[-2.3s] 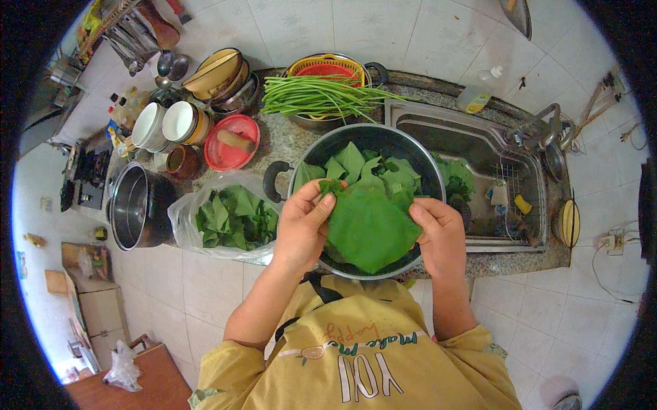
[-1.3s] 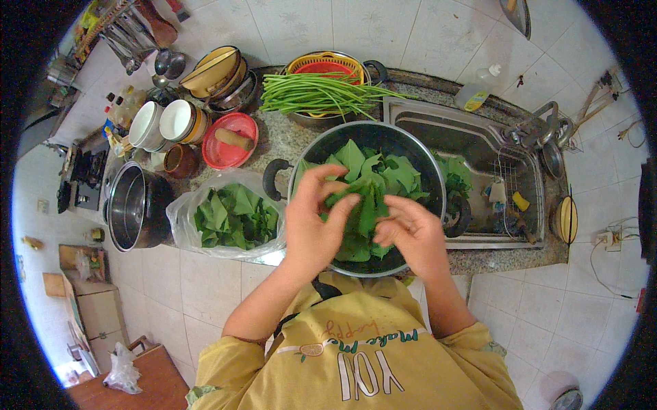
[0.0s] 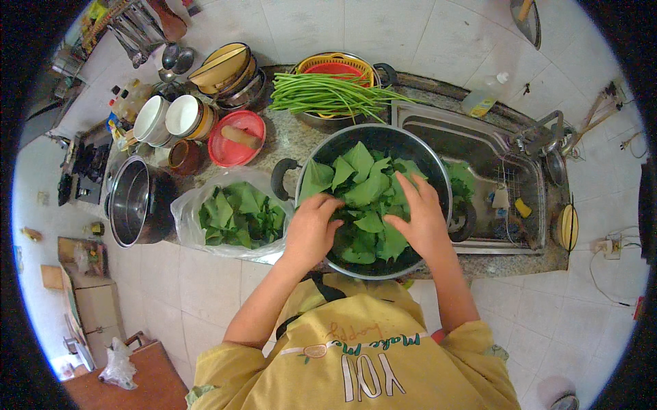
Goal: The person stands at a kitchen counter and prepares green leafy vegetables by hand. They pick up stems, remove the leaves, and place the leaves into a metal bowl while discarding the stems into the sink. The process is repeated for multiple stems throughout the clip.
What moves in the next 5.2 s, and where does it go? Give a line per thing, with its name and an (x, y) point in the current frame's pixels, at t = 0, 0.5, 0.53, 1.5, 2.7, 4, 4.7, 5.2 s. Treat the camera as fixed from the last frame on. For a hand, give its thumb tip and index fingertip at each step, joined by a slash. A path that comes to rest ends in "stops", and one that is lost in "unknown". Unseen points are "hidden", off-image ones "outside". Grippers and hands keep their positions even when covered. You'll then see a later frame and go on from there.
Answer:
heart-shaped green leaf: hidden hidden hidden hidden (262, 217) (326, 246) (331, 232) (329, 234)
left hand: (340, 225)/(343, 202) (342, 209)/(354, 190) (342, 206)/(353, 188) (326, 243)/(330, 224) (253, 209)/(257, 194) (302, 225)/(307, 201) (313, 222)/(310, 214) (308, 219)/(307, 213)
right hand: (388, 221)/(399, 178) (375, 209)/(371, 186) (376, 207)/(373, 185) (380, 211)/(374, 169) (323, 228)/(324, 199) (346, 218)/(341, 209) (335, 236)/(341, 203) (348, 243)/(355, 211)

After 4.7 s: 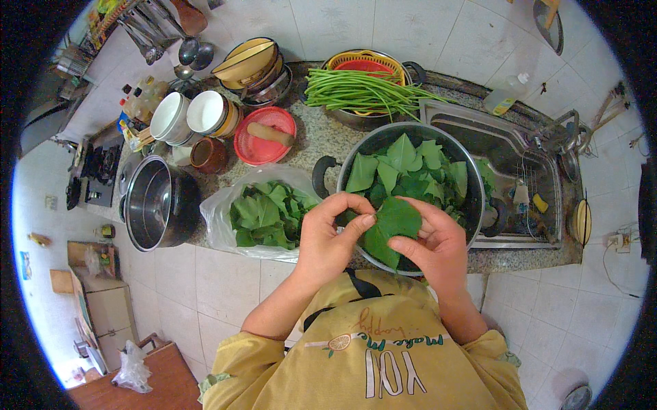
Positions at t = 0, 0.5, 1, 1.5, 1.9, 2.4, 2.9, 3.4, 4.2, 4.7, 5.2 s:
heart-shaped green leaf: (390, 231) (386, 232) (385, 223) (402, 241) (408, 222) (451, 225) (458, 238) (464, 237) (404, 218) (412, 206) (412, 206)
left hand: (370, 221)/(367, 213) (366, 218)/(364, 212) (367, 214)/(363, 207) (392, 232)/(390, 224) (405, 219)/(401, 209) (449, 222)/(446, 215) (462, 233)/(464, 225) (461, 233)/(465, 226) (427, 230)/(428, 236) (440, 242)/(442, 249) (395, 240)/(397, 244)
right hand: (396, 235)/(400, 202) (405, 241)/(411, 209) (452, 208)/(453, 193) (445, 200)/(440, 198) (529, 190)/(532, 181) (491, 218)/(493, 194) (474, 229)/(472, 216) (469, 239)/(471, 228) (444, 237)/(447, 219) (451, 245)/(451, 234) (539, 167)/(538, 172)

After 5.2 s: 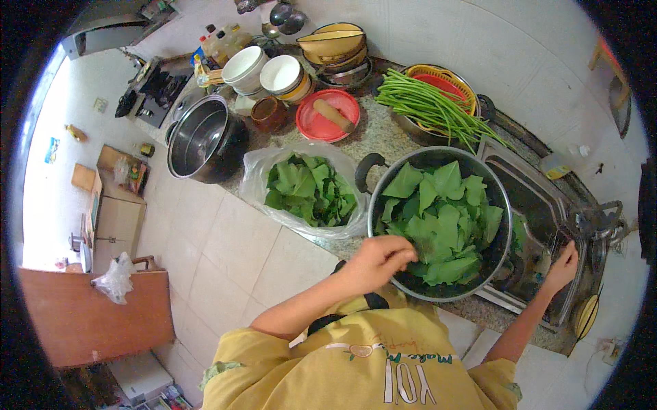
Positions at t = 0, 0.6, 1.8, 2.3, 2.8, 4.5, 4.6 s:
lobed green leaf: hidden hidden (380, 237) (387, 239) (385, 239) (410, 261) (410, 261)
left hand: (411, 253)/(411, 258) (311, 192)/(309, 188) (367, 203)/(371, 195) (375, 217)/(377, 200) (370, 223)/(380, 218) (392, 232)/(383, 235) (391, 235)/(382, 239)
right hand: (569, 244)/(566, 248) (546, 255)/(555, 250) (406, 233)/(410, 207) (406, 243)/(416, 212) (407, 251)/(415, 216) (413, 290)/(428, 282) (412, 293)/(429, 284)

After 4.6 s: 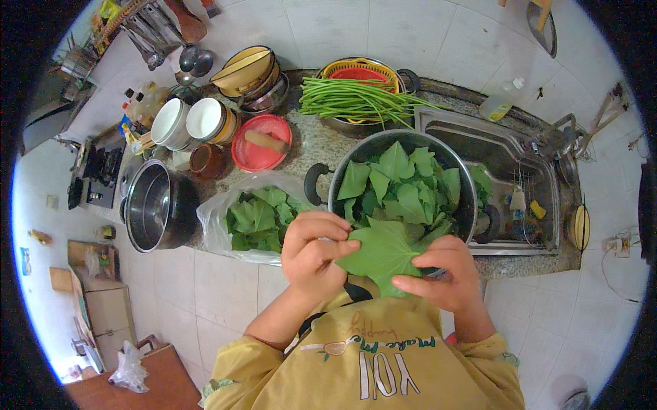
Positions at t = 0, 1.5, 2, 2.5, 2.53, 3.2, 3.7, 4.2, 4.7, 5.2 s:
lobed green leaf: (384, 254) (397, 223) (397, 223) hidden hidden hidden hidden hidden hidden hidden
pointed heart-shaped green leaf: hidden hidden hidden (304, 205) (309, 207) (357, 227) (361, 224) (357, 219) (355, 221) (389, 246)
left hand: (355, 240)/(347, 247) (304, 219)/(305, 217) (275, 205)/(276, 196) (275, 202)/(292, 196) (278, 204)/(295, 198) (320, 217)/(328, 202) (330, 223)/(320, 202) (323, 220)/(328, 211) (329, 218)/(328, 213) (363, 239)/(358, 234)
right hand: (398, 284)/(408, 270) (429, 204)/(431, 201) (424, 201)/(427, 200) (352, 222)/(348, 207) (347, 221)/(343, 207) (361, 219)/(357, 217) (360, 228)/(365, 225) (376, 213)/(372, 212) (376, 217)/(376, 196) (381, 223)/(388, 219)

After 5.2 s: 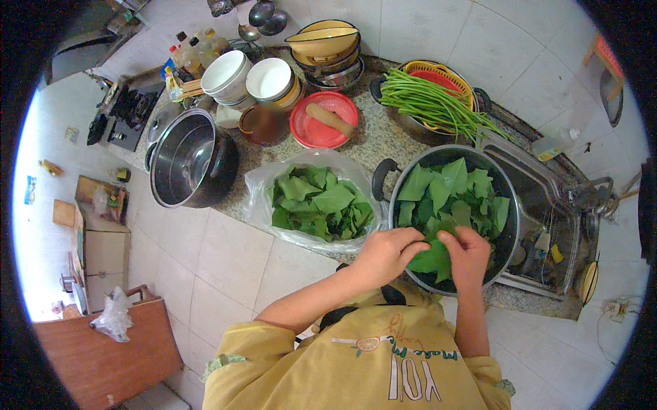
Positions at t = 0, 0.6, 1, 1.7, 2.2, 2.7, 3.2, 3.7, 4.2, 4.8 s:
pointed heart-shaped green leaf: (431, 256) (444, 244) hidden hidden hidden hidden hidden hidden hidden hidden
broad green leaf: hidden hidden (355, 197) (419, 229) (427, 238) (446, 249) (457, 220) (457, 220) (457, 220) hidden
rounded green leaf: hidden hidden hidden hidden hidden hidden hidden (298, 176) (388, 217) (406, 223)
left hand: (424, 247)/(419, 240) (323, 204)/(330, 191) (341, 201)/(351, 198) (394, 219)/(406, 219) (416, 246)/(416, 229) (425, 251)/(424, 227) (329, 206)/(331, 202) (297, 178)/(296, 178) (373, 205)/(369, 204) (386, 218)/(382, 216)
right hand: (441, 235)/(446, 232) (463, 231)/(475, 213) (434, 224)/(437, 205) (439, 220)/(447, 215) (450, 221)/(455, 224) (471, 228)/(472, 220) (459, 247)/(461, 235) (476, 227)/(477, 218) (396, 234)/(396, 219) (425, 228)/(421, 225)

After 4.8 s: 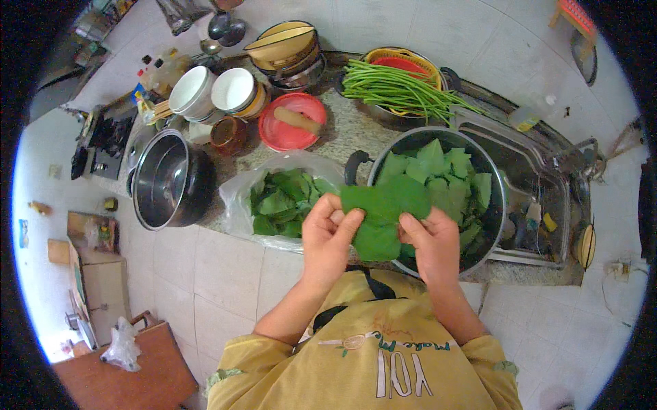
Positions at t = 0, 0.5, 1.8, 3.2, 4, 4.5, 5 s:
rounded green leaf: (382, 213) (410, 228) hidden hidden hidden hidden hidden
dark green leaf: hidden hidden (335, 188) (394, 228) (447, 215) stops
left hand: (361, 212)/(356, 210) (401, 230)/(391, 220) (327, 193)/(326, 180) (363, 201)/(364, 203) (341, 228)/(340, 223) (298, 187)/(289, 179) (317, 199)/(319, 188)
right hand: (403, 216)/(399, 214) (414, 235)/(415, 230) (423, 220)/(423, 206) (395, 238)/(398, 227) (465, 228)/(467, 222) (482, 208)/(482, 203) (455, 222)/(451, 215)

